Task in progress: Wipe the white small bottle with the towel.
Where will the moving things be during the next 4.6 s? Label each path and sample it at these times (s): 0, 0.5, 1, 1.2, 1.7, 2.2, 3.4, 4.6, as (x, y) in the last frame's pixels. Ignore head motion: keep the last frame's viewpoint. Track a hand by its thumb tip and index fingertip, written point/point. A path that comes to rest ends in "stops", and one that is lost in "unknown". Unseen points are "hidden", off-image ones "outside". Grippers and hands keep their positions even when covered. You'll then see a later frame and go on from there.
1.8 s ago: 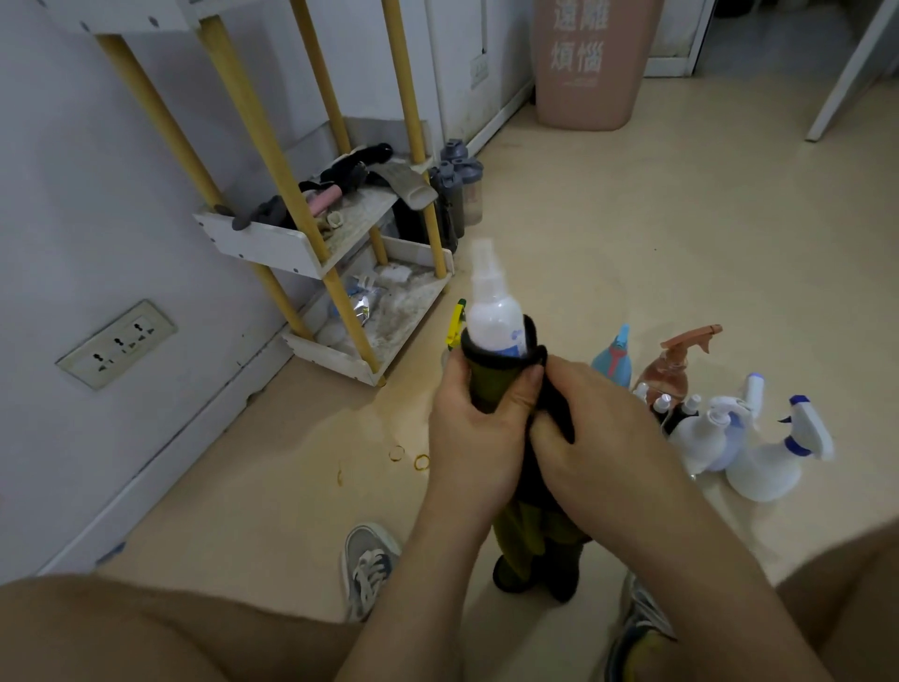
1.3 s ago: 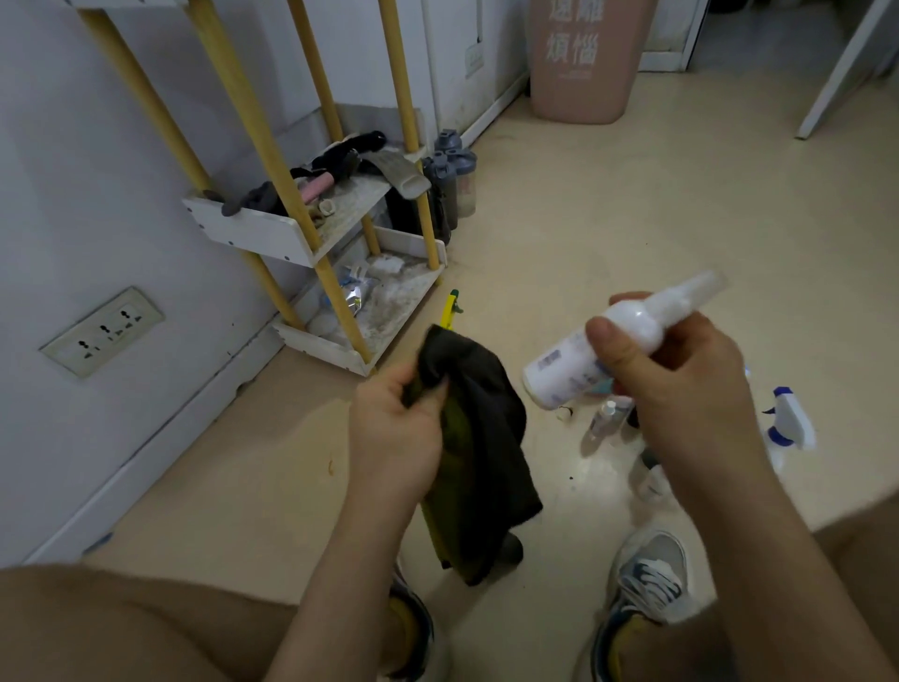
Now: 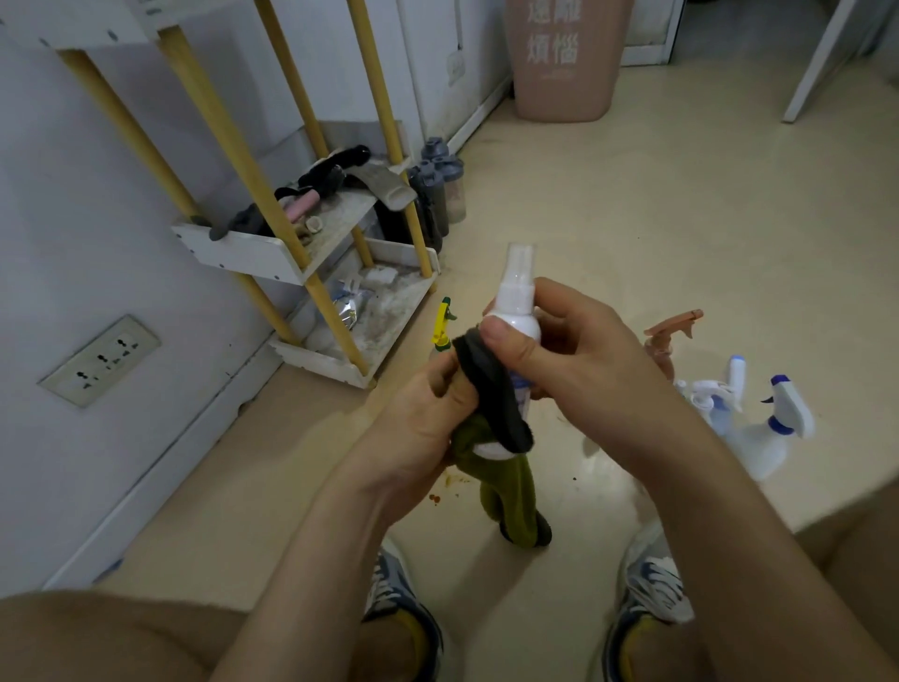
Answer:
small white spray bottle: (513, 345) (515, 340) (512, 348) (502, 369) (458, 379) (445, 309) (456, 404) (455, 407)
green and black towel: (496, 436) (497, 454) (502, 494) (494, 496) (507, 459) (479, 426) (458, 333) (406, 387)
left hand: (499, 366)/(510, 350) (509, 366)/(492, 362) (529, 403)/(516, 391) (507, 405)/(480, 363) (485, 376)/(493, 357) (465, 324)/(464, 334) (447, 302)/(467, 308) (404, 308)/(391, 310)
right hand: (493, 323)/(475, 314) (527, 317)/(496, 320) (505, 339)/(490, 339) (484, 362)/(471, 378) (524, 330)/(487, 393) (475, 368)/(450, 347) (454, 426)/(424, 445) (465, 394)/(443, 461)

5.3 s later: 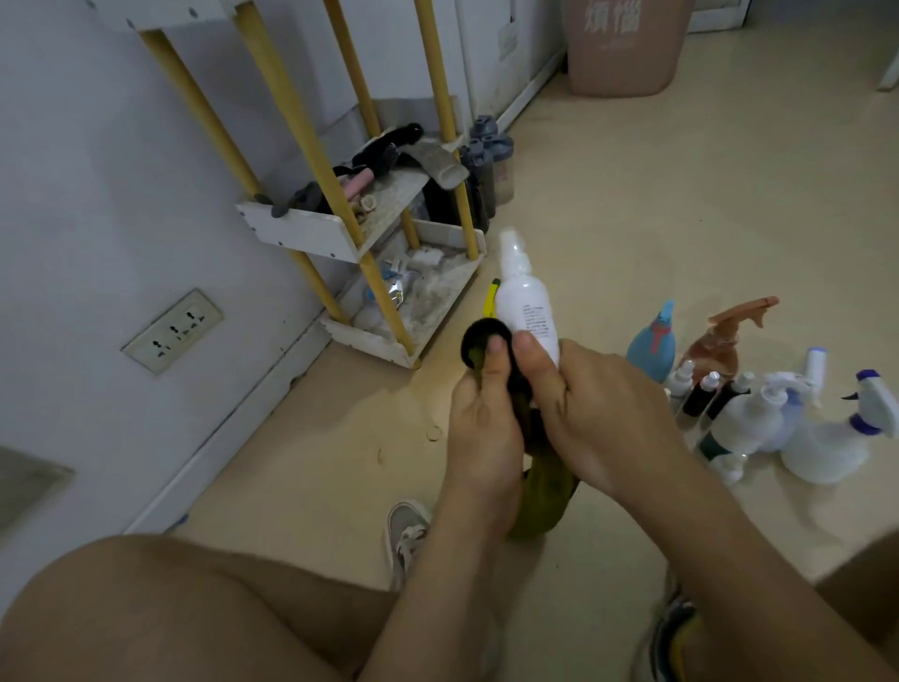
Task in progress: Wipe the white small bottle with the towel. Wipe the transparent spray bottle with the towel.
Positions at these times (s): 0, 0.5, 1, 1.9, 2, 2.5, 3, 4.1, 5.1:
small white spray bottle: (525, 312) (540, 319) (592, 343) (739, 428) (753, 442) (809, 512) (787, 538) hidden (773, 473)
green and black towel: (534, 450) (548, 401) (545, 444) (665, 501) (659, 510) (648, 474) (658, 488) (715, 454) (570, 373)
transparent spray bottle with yellow-green trigger: (490, 302) (490, 302) (490, 302) (490, 302) (490, 302) (490, 302) (490, 302) (490, 302) (503, 317)
left hand: (503, 337)/(537, 346) (551, 342)/(536, 327) (519, 316)/(545, 335) (669, 414)/(684, 447) (681, 432)/(689, 462) (767, 494)/(762, 473) (799, 516)/(778, 543) (742, 423)/(750, 425) (506, 299)/(498, 311)
right hand: (526, 340)/(538, 388) (567, 341)/(568, 416) (580, 310)/(574, 313) (711, 404)/(712, 416) (734, 429)/(734, 431) (825, 495)/(809, 508) (791, 507)/(794, 530) (800, 395)/(745, 402) (591, 342)/(580, 350)

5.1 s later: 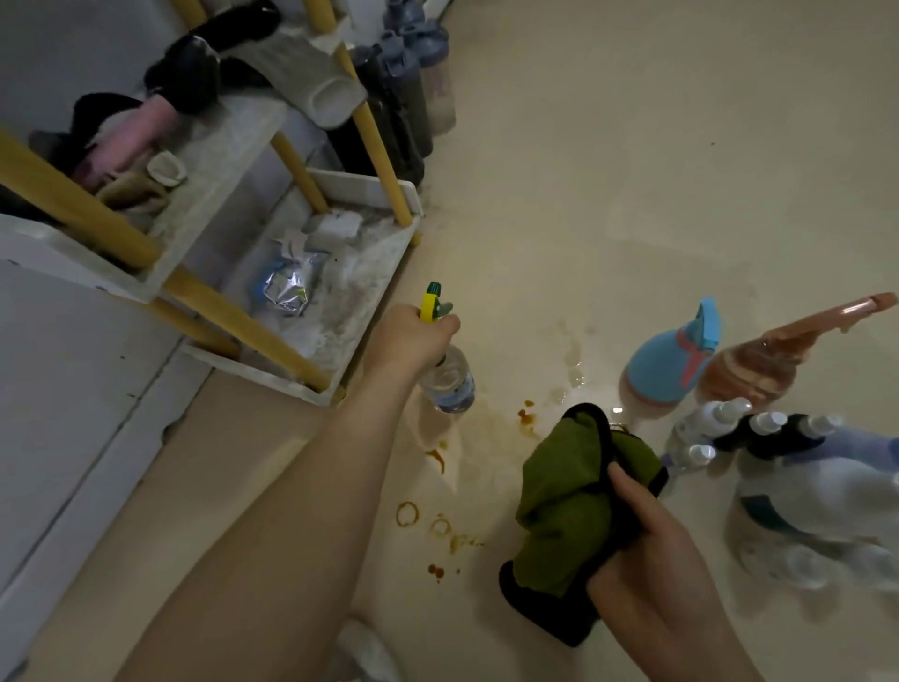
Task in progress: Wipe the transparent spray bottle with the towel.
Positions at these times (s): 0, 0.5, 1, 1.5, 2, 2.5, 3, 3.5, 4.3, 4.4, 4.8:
green and black towel: (576, 513) (483, 398) outside outside outside hidden hidden hidden hidden hidden hidden
transparent spray bottle with yellow-green trigger: (445, 373) (434, 379) (519, 532) (473, 519) outside outside hidden outside (689, 647) (622, 675) hidden
left hand: (452, 318)/(440, 339) (482, 388)/(488, 397) (517, 442)/(544, 576) unknown
right hand: (623, 478)/(584, 434) (479, 456)/(483, 370) (764, 527)/(726, 518) unknown

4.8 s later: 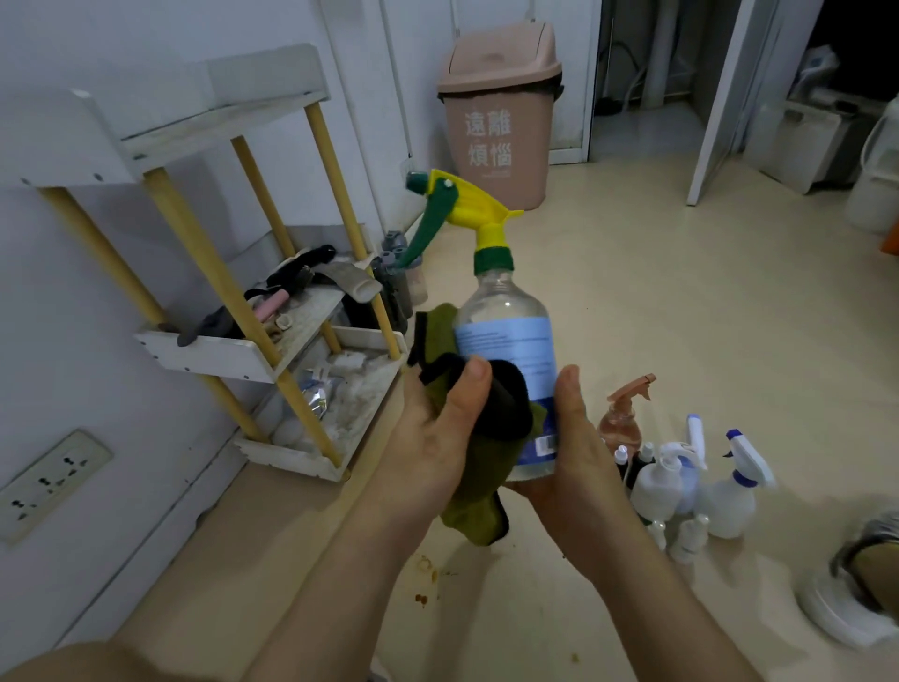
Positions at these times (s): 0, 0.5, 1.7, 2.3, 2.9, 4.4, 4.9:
green and black towel: (478, 436) (494, 507) (531, 424) (525, 520) (444, 364) (538, 507) (530, 493)
transparent spray bottle with yellow-green trigger: (503, 352) (465, 343) (570, 378) (571, 350) (508, 408) (473, 380) (517, 372)
left hand: (491, 365)/(470, 335) (484, 350)/(469, 331) (541, 359)/(511, 321) (594, 393)/(557, 312) (417, 317)/(501, 318) (465, 369)/(499, 370) (507, 365)/(512, 350)
right hand: (557, 376)/(496, 377) (501, 356)/(483, 390) (550, 346)/(531, 352) (556, 344)/(542, 344) (530, 382)/(470, 380) (494, 325)/(512, 264) (545, 336)/(551, 320)

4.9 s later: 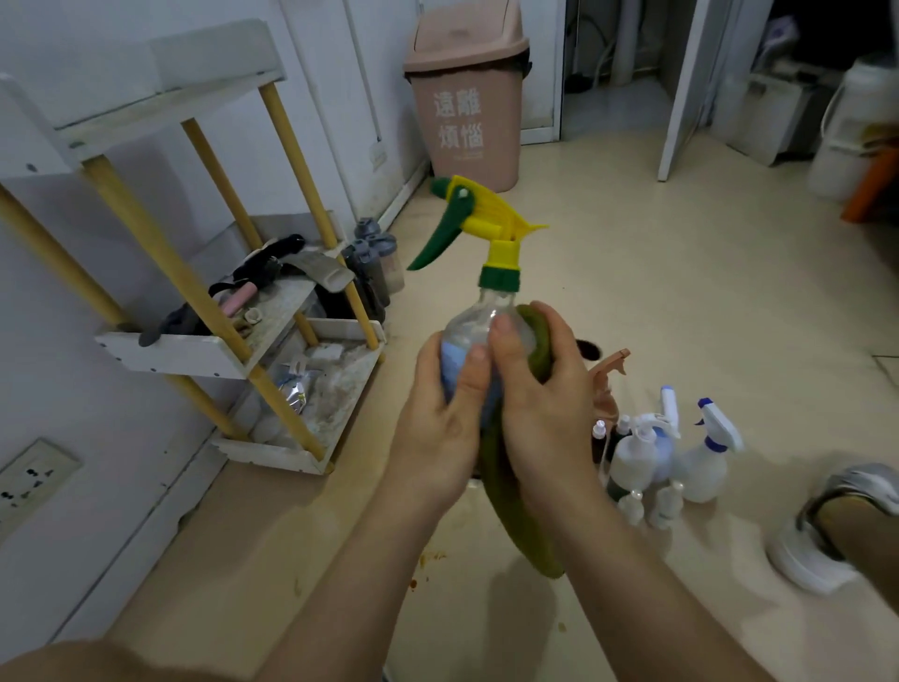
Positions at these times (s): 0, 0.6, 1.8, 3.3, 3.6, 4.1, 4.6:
green and black towel: (503, 471) (515, 367) (470, 517) (414, 561) (447, 525) (486, 517) (510, 491)
transparent spray bottle with yellow-green trigger: (485, 352) (429, 330) (417, 397) (363, 378) (369, 393) (453, 401) (470, 415)
left hand: (473, 344)/(479, 329) (432, 321)/(465, 342) (399, 368)/(403, 320) (310, 326)/(327, 308) (378, 339)/(344, 341) (482, 393)/(444, 362) (495, 421)/(462, 373)
right hand: (510, 313)/(518, 297) (450, 365)/(454, 307) (468, 390)/(438, 405) (410, 366)/(369, 392) (429, 377)/(425, 364) (494, 402)/(471, 422) (489, 386)/(465, 407)

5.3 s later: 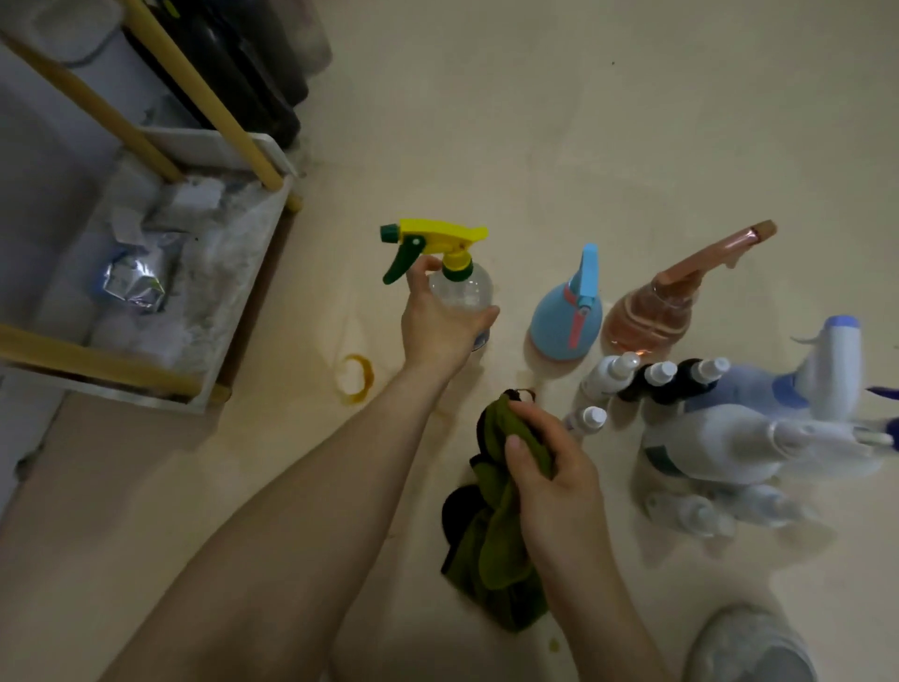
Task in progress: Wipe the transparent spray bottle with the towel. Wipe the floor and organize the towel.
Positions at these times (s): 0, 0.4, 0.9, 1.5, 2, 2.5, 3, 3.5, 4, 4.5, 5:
green and black towel: (499, 513) (494, 526) (490, 451) (345, 515) (461, 449) (418, 449) (280, 566) (352, 679) (517, 525) (529, 574) hidden
left hand: (497, 306)/(440, 265) (497, 430)/(501, 405) (489, 422)/(495, 381) (292, 547)/(241, 525) (465, 513)/(464, 463) (381, 479)/(372, 435) (172, 546)/(197, 545) (205, 641)/(198, 546) (524, 583)/(521, 529) (501, 547)/(486, 538) unknown
right hand: (511, 429)/(506, 394) (501, 397)/(510, 347) (474, 486)/(493, 421) (387, 526)/(375, 465) (502, 445)/(496, 410) (435, 465)/(433, 417) (318, 508)/(316, 517) (567, 630)/(549, 631) (558, 597)/(569, 516) (576, 522)/(549, 537) unknown

